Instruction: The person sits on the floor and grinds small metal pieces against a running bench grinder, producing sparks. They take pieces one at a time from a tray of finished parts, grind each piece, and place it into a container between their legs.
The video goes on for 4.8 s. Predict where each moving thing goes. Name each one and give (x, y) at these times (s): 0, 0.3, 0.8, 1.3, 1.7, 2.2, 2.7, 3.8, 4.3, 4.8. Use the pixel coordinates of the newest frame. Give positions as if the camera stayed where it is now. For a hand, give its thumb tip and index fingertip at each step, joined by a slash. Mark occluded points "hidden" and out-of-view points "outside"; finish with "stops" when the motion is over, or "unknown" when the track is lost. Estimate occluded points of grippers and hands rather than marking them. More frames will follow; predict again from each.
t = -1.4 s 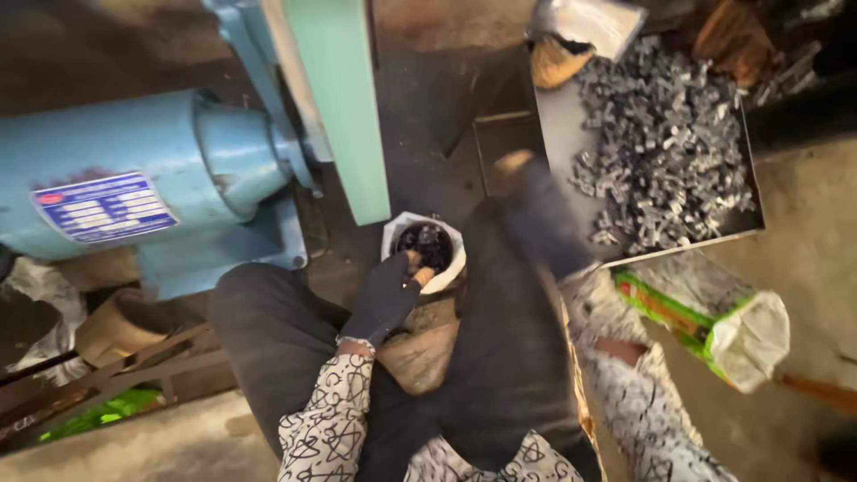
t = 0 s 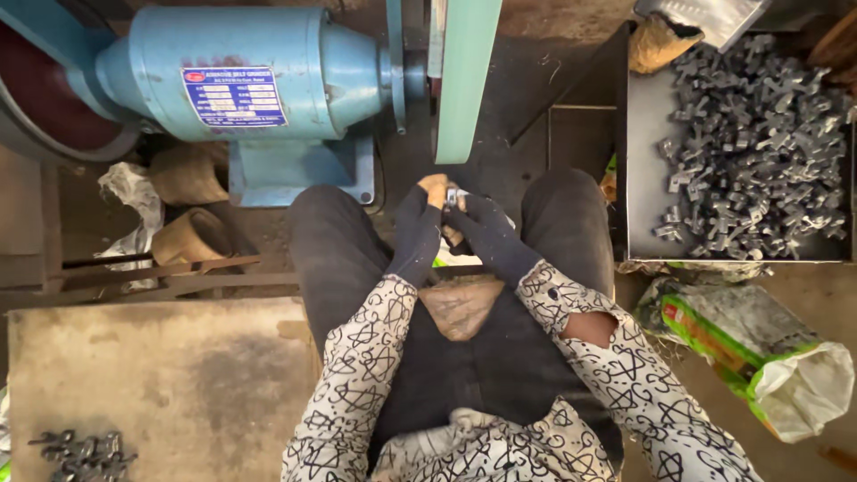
small gray metal piece: (454, 198) (454, 182) (462, 183) (466, 176) (458, 189) (471, 181) (465, 198) (476, 168) hidden hidden
left hand: (436, 190)/(445, 182) (443, 184)/(455, 184) (449, 192)/(454, 185) (449, 192)/(446, 182) (449, 192)/(459, 183) (455, 187)/(459, 184) (448, 195)/(453, 191) (458, 182)/(458, 187) (491, 240)/(483, 232) (438, 187)/(445, 182)
right hand: (446, 211)/(441, 219) (452, 192)/(453, 202) (462, 200)/(462, 193) (471, 192)/(469, 189) (460, 203)/(450, 202) (479, 189)/(473, 186) (474, 207)/(479, 188) (481, 172)/(477, 166) (661, 144)/(667, 132) (475, 199)/(472, 195)

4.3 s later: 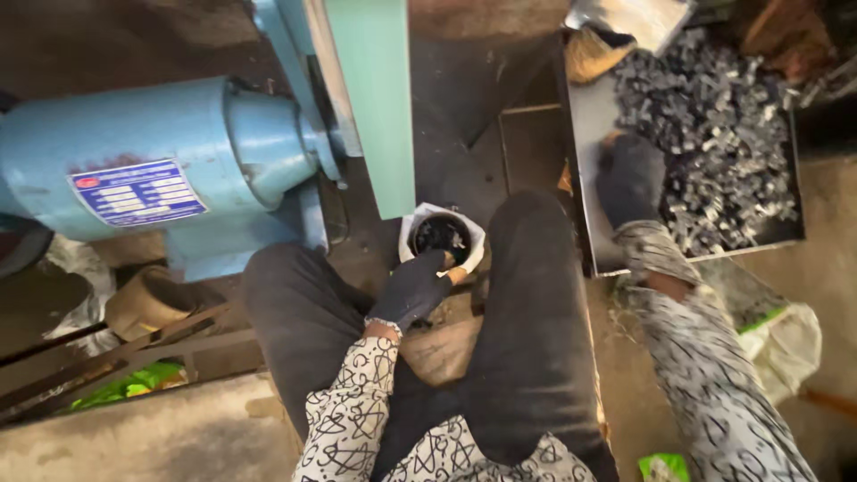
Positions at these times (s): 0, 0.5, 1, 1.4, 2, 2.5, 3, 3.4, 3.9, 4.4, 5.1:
small gray metal piece: hidden (414, 239) (405, 216) (410, 218) (419, 214) (409, 230) (419, 214) (423, 226) (418, 213) (425, 198) hidden
left hand: (455, 271)/(446, 261) (391, 228)/(397, 219) (395, 228)/(405, 218) (396, 228)/(406, 228) (406, 228)/(402, 238) (406, 230)/(413, 218) (405, 221)/(411, 217) (406, 225)/(416, 223) (400, 224)/(401, 216) (410, 219)/(418, 216) (460, 267)/(449, 255)
right hand: (609, 148)/(613, 136) (430, 236)/(427, 231) (407, 234)/(402, 239) (408, 234)/(414, 236) (420, 226)/(415, 226) (416, 248)/(403, 248) (426, 221)/(426, 223) (436, 233)/(440, 223) (422, 220)/(417, 223) (426, 207)/(421, 211) (599, 153)/(607, 157)

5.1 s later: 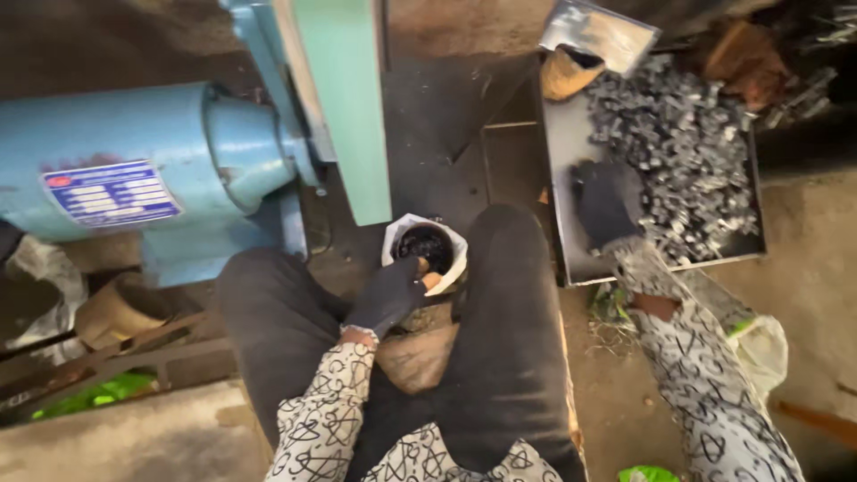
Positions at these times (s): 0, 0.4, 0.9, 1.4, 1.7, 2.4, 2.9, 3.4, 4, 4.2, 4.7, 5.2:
small gray metal piece: hidden (379, 262) (379, 265) (388, 229) (390, 229) (397, 219) (382, 235) (403, 222) (399, 238) (398, 232) (407, 217) hidden
left hand: (437, 276)/(427, 264) (369, 236)/(390, 241) (381, 250)/(384, 236) (377, 236)/(383, 231) (376, 236)/(378, 229) (386, 235)/(384, 236) (376, 237)/(386, 225) (385, 237)/(383, 224) (383, 244)/(383, 232) (378, 240)/(373, 226) (394, 233)/(390, 230) (419, 302)/(418, 294)
right hand: (573, 169)/(581, 173) (376, 270)/(385, 255) (375, 281)/(370, 286) (389, 245)/(388, 238) (393, 245)/(391, 241) (404, 232)/(399, 221) (390, 249)/(379, 255) (410, 229)/(406, 229) (401, 257)/(402, 238) (399, 240)/(397, 244) (412, 222)/(406, 224) (561, 195)/(578, 170)

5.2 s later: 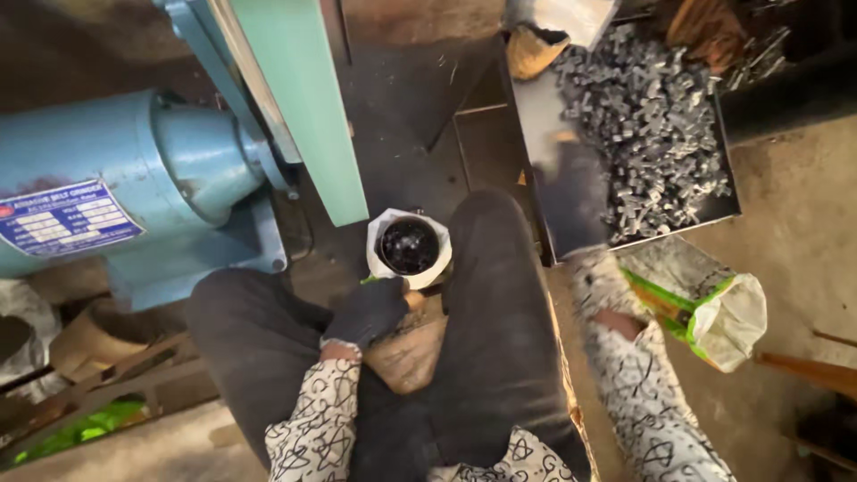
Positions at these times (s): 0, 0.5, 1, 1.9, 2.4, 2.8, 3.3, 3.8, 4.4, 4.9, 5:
small gray metal piece: hidden hidden (362, 254) (364, 227) (373, 219) (365, 236) (364, 223) (382, 233) (371, 218) (386, 219) (399, 229)
left hand: (405, 297)/(402, 290) (409, 272)/(403, 261) (347, 239)/(364, 228) (354, 240)/(362, 228) (361, 236)/(364, 248) (362, 243)/(366, 228) (353, 230)/(358, 226) (360, 230)/(372, 230) (353, 226)/(363, 229) (372, 238)/(376, 242) (393, 262)/(393, 251)
right hand: (534, 175)/(548, 149) (523, 134)/(531, 127) (359, 272)/(360, 281) (365, 246)/(364, 243) (373, 234)/(369, 235) (381, 256)/(370, 247) (376, 231)/(378, 228) (398, 237)/(394, 222) (377, 222)/(371, 224) (409, 227)/(403, 210) (465, 203)/(465, 179)

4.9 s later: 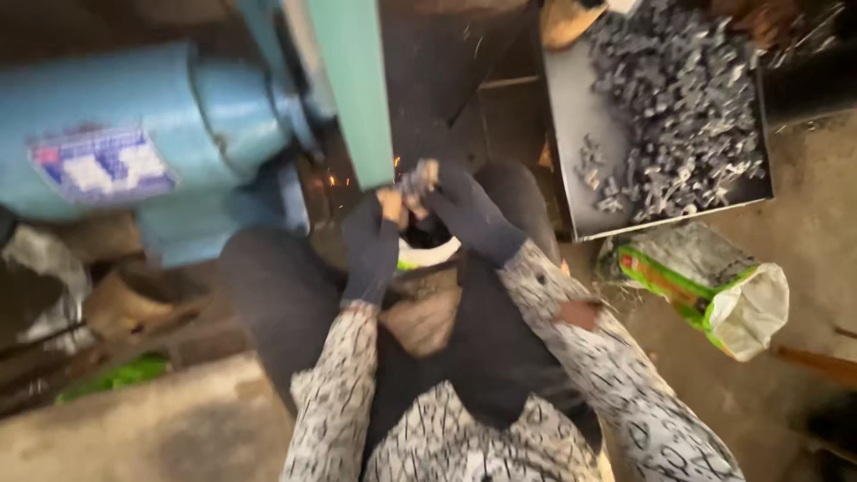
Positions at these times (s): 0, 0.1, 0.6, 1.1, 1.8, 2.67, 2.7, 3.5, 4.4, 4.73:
small gray metal piece: (589, 175) (589, 175) (492, 200) (389, 226) (386, 195) (396, 201) (395, 203) (401, 186) (393, 180) (401, 174)
left hand: (395, 206)/(398, 210) (414, 231)/(414, 220) (411, 207)/(430, 215) (376, 212)/(382, 203) (374, 203)/(376, 194) (391, 209)/(394, 194) (393, 210)/(395, 192) (386, 192)/(388, 185) (375, 188)/(375, 195) (389, 194)/(391, 187)
right hand: (433, 195)/(428, 177) (491, 172)/(492, 148) (492, 183)/(478, 162) (381, 237)/(379, 246) (392, 211)/(393, 206) (406, 211)/(402, 197) (405, 215)/(401, 200) (416, 194)/(414, 193) (397, 186)/(401, 183) (407, 178)/(399, 171)

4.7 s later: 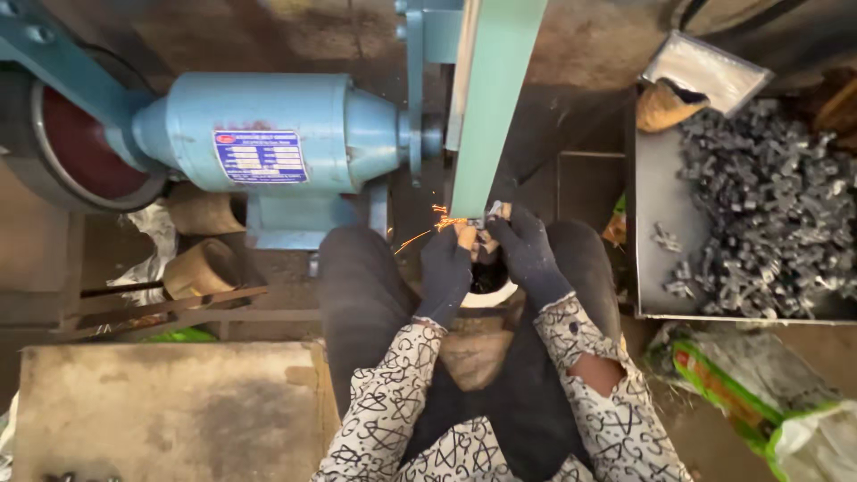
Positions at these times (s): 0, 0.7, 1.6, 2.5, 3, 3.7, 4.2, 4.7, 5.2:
small gray metal piece: (666, 238) hidden (468, 232) (481, 228) (470, 240) (491, 229) (480, 243) (482, 224) (506, 241)
left hand: (470, 233)/(471, 228) (509, 268)/(511, 262) (454, 238)/(461, 240) (465, 242)/(467, 245) (466, 243)/(472, 234) (469, 239)/(467, 242) (463, 245)/(461, 233) (466, 234)/(467, 234) (481, 267)/(479, 257)
right hand: (491, 221)/(484, 215) (597, 243)/(583, 222) (465, 245)/(462, 244) (480, 240)/(478, 236) (475, 259)/(466, 249) (495, 236)/(495, 237) (480, 257)/(475, 252) (484, 233)/(478, 232) (547, 254)/(549, 239)

